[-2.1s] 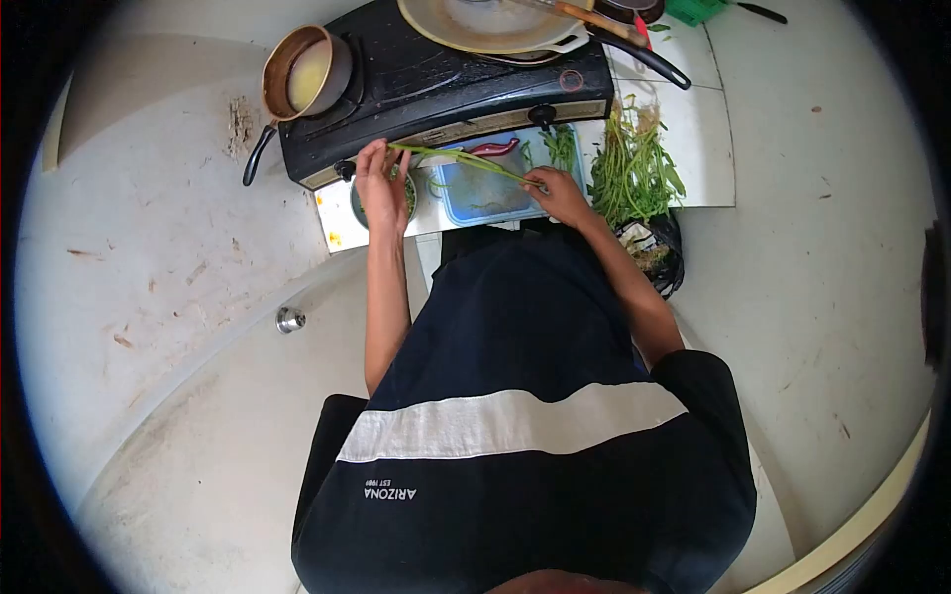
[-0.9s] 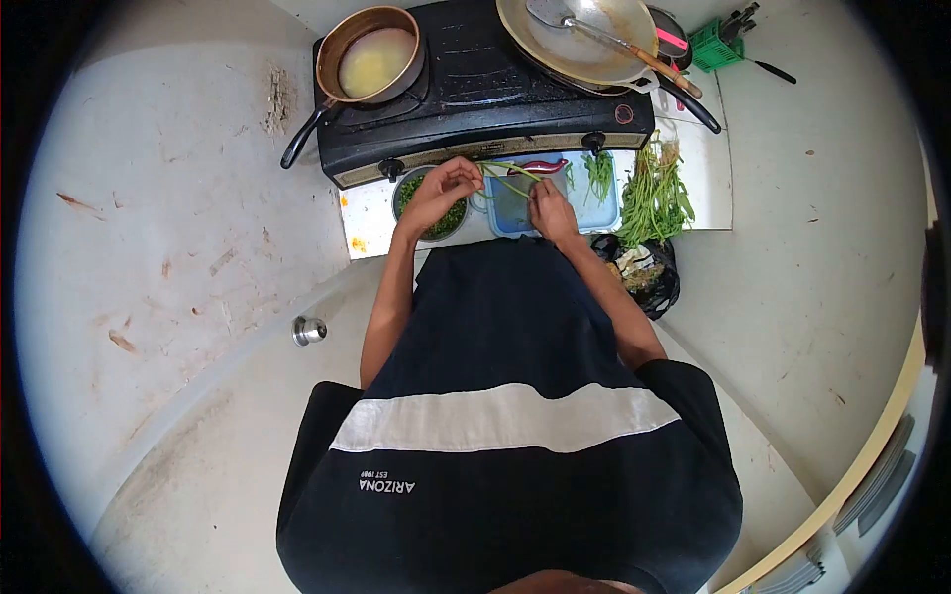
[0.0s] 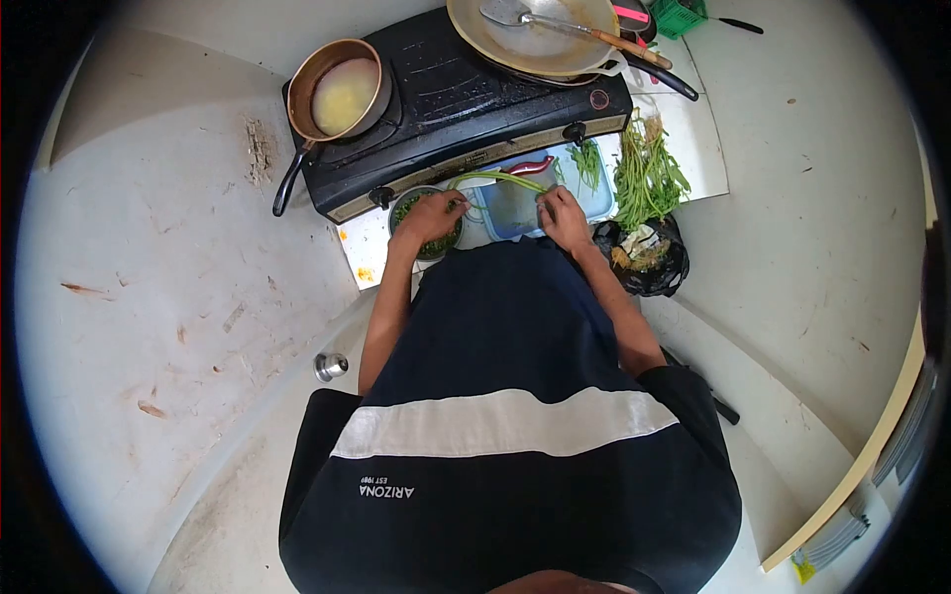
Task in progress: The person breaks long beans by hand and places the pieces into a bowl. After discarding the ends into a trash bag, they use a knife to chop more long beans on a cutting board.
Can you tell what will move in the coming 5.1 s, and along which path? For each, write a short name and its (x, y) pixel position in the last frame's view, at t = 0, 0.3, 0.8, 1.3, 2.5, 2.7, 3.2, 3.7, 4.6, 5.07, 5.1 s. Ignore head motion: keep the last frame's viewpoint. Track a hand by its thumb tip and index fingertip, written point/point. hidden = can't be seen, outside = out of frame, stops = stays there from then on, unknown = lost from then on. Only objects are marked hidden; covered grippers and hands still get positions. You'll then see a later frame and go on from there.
thin pale vegetable scrap: hidden (520, 222) (548, 216) (549, 226) (592, 293) (605, 297) (628, 276) (634, 264) hidden hidden hidden
left hand: (468, 203)/(462, 201) (499, 220)/(494, 212) (542, 219)/(542, 209) (547, 221)/(547, 217) (589, 285)/(590, 283) (602, 288)/(600, 287) (627, 268)/(625, 268) (639, 252)/(637, 241) (578, 274)/(581, 273) (552, 264)/(556, 263) (549, 261)/(553, 260)
right hand: (543, 206)/(542, 196) (544, 221)/(544, 214) (559, 217)/(559, 212) (556, 228)/(556, 223) (595, 297)/(594, 295) (610, 302)/(608, 301) (632, 281)/(629, 279) (640, 267)/(644, 263) (577, 306)/(575, 303) (560, 287)/(559, 280) (558, 285)/(557, 278)

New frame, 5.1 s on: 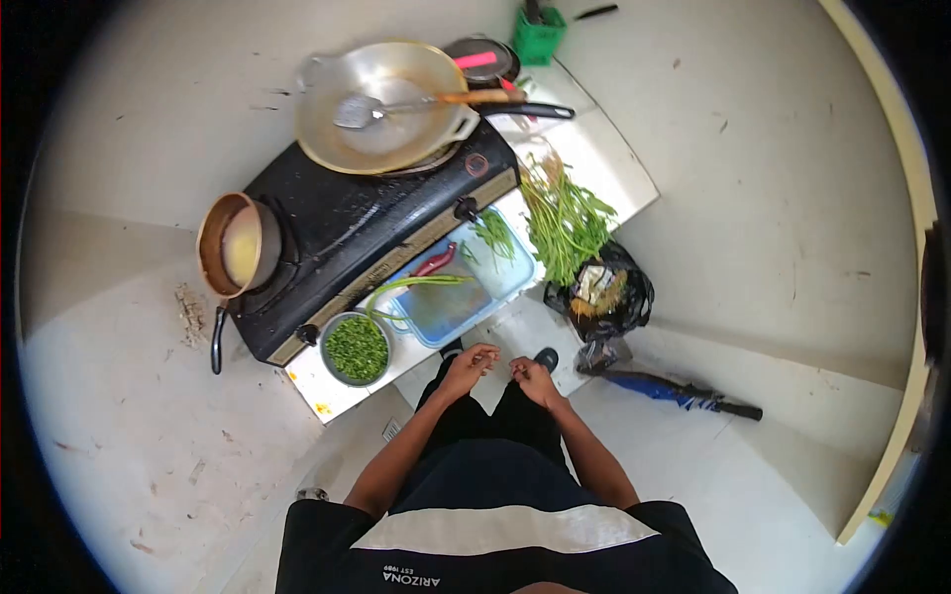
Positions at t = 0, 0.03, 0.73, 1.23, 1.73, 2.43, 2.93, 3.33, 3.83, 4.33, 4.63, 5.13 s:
bunch of long green stalks: (409, 281) (409, 281) (409, 281) (411, 282) (409, 284) (439, 276) (448, 259) (457, 266) (461, 266) (460, 291) (453, 299) (443, 307)
left hand: (492, 350)/(498, 347) (486, 349)/(492, 346) (428, 292)/(426, 281) (439, 288)/(433, 278) (442, 289)/(442, 279) (441, 275)/(442, 264) (441, 257)/(446, 253) (450, 265)/(456, 263) (440, 287)/(445, 291) (432, 308)/(432, 305) (428, 315)/(425, 313) (429, 315)/(423, 313)
right hand: (515, 368)/(512, 361) (511, 367)/(508, 360) (479, 297)/(477, 291) (472, 276)/(465, 271) (469, 284)/(462, 274) (465, 265)/(457, 256) (463, 246)/(455, 232) (472, 252)/(464, 241) (513, 217)/(508, 208) (499, 254)/(496, 250) (492, 261)/(486, 257) (433, 271)/(423, 262)

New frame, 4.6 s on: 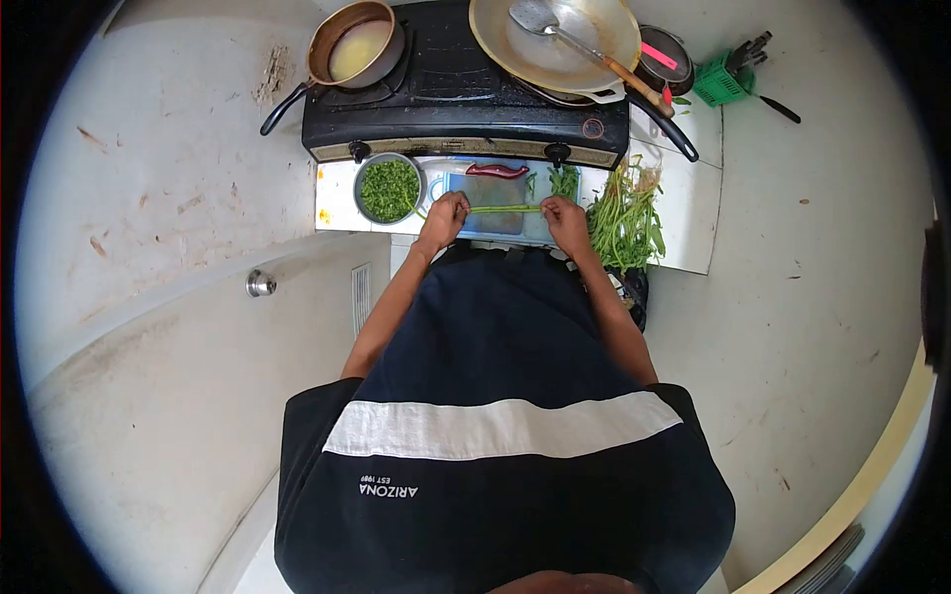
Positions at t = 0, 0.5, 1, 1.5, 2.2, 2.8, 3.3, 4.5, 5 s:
bunch of long green stalks: (493, 209) (479, 210) (472, 209) (491, 207) (496, 206) (497, 205) (495, 204) (518, 223) (519, 226)
knife with red handle: (470, 171) (463, 170) (474, 180) (504, 245) (497, 243) (498, 237) (494, 220) (545, 227) (536, 229)
left hand: (464, 206)/(465, 203) (465, 207)/(463, 202) (466, 209)/(467, 200) (465, 210)/(475, 203) (464, 210)/(482, 203) (466, 210)/(483, 204) (466, 211)/(478, 202) (510, 225)/(512, 217) (512, 225)/(513, 218)
right hand: (545, 206)/(544, 200) (497, 178)/(495, 165) (495, 193)/(495, 175) (505, 255)/(519, 261) (497, 252)/(510, 261) (497, 243)/(512, 250) (491, 226)/(507, 231) (532, 244)/(547, 233) (534, 239)/(541, 231)

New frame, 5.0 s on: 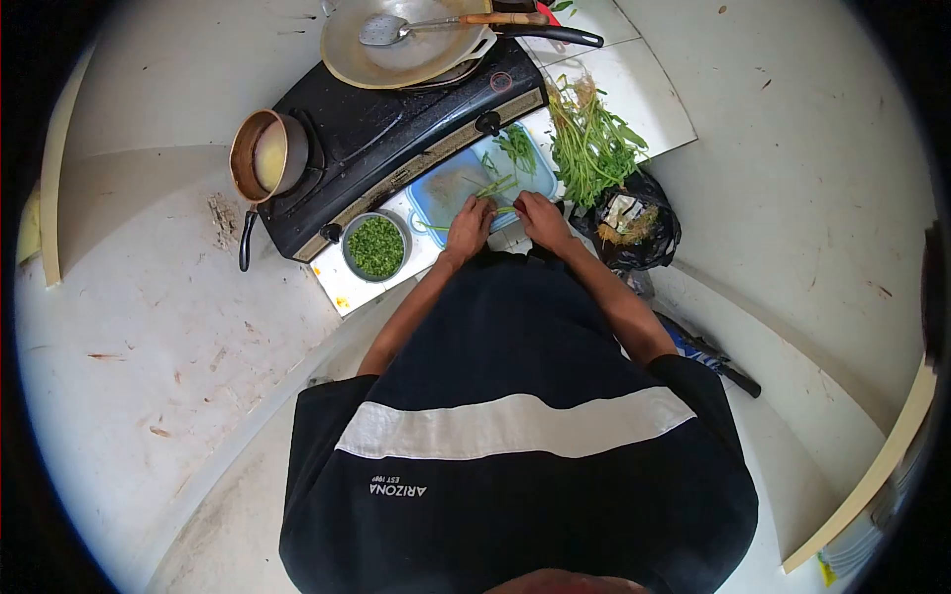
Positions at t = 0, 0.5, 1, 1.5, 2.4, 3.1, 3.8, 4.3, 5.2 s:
knife with red handle: (514, 199) (524, 178) (520, 178) (555, 188) (491, 232) (486, 224) (477, 223) (550, 231) (531, 216)
left hand: (493, 209)/(491, 203) (482, 212)/(480, 208) (468, 216)/(465, 212) (467, 217)/(464, 213) (461, 217)/(461, 212) (461, 217)/(462, 211) (449, 216)/(446, 211) (478, 205)/(468, 188) (494, 197)/(496, 181)
right hand: (520, 208)/(521, 198) (526, 192)/(532, 185) (526, 189)/(531, 183) (550, 195)/(561, 196) (489, 241)/(507, 240) (483, 231)/(501, 229) (477, 231)/(493, 227) (548, 235)/(558, 238) (532, 219)/(534, 230)

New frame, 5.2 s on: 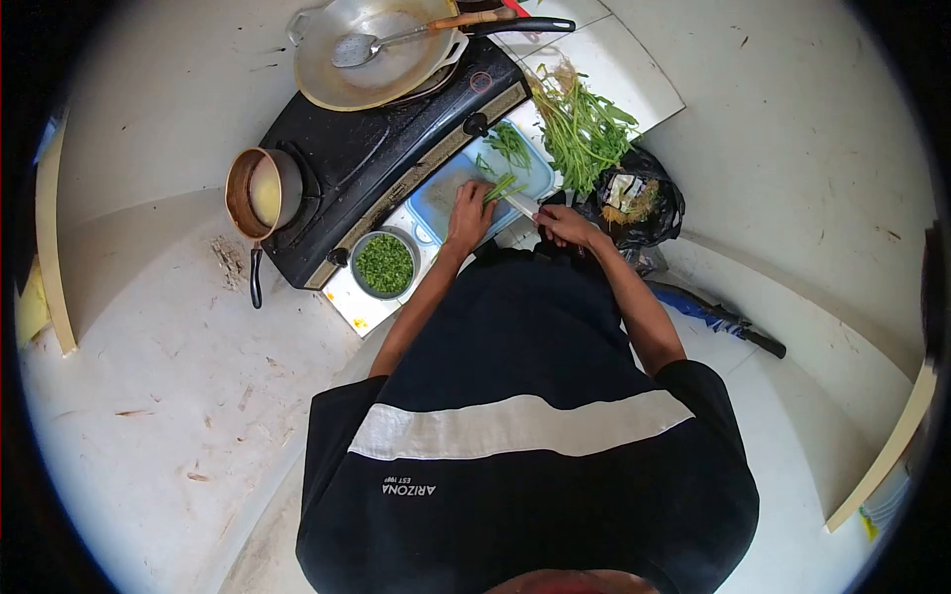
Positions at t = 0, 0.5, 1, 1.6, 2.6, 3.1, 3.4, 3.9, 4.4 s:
bunch of long green stalks: (499, 187) (494, 181) (467, 178) (449, 183) (445, 185) stops
knife with red handle: (533, 211) (526, 206) (499, 204) (474, 205) (493, 205) (512, 187) (509, 202) (494, 204) (506, 210)
left hand: (493, 197)/(492, 182) (486, 197)/(485, 182) (455, 198)/(454, 183) (433, 197)/(436, 180) (427, 201)/(426, 189) (422, 203)/(420, 191) (419, 201)/(417, 192) (425, 204)/(423, 195) (452, 225)/(442, 215)
right hand: (534, 213)/(539, 224) (525, 208)/(532, 219) (498, 207)/(503, 216) (474, 208)/(479, 217) (489, 204)/(496, 216) (508, 191)/(516, 202) (508, 204)/(517, 211) (493, 209)/(506, 211) (505, 215)/(518, 220)

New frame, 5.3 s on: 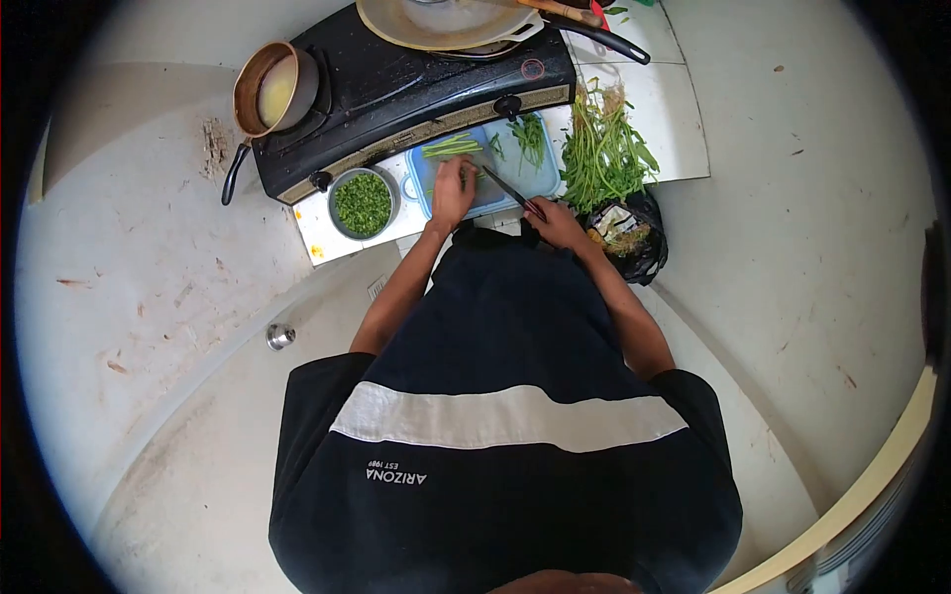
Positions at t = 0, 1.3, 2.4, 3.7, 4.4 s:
knife with red handle: (520, 199) (492, 192) (460, 214) (451, 203) (509, 218)
thin green stalk pieces: (473, 171) (456, 184) (463, 182) (463, 181) (477, 176)
left hand: (474, 168)/(476, 162) (438, 191)/(436, 177) (434, 187)/(438, 182) (427, 193)/(427, 190) (469, 178)/(470, 175)
right hand: (525, 210)/(531, 206) (494, 205)/(501, 196) (459, 225)/(476, 222) (448, 213)/(465, 212) (502, 230)/(513, 234)

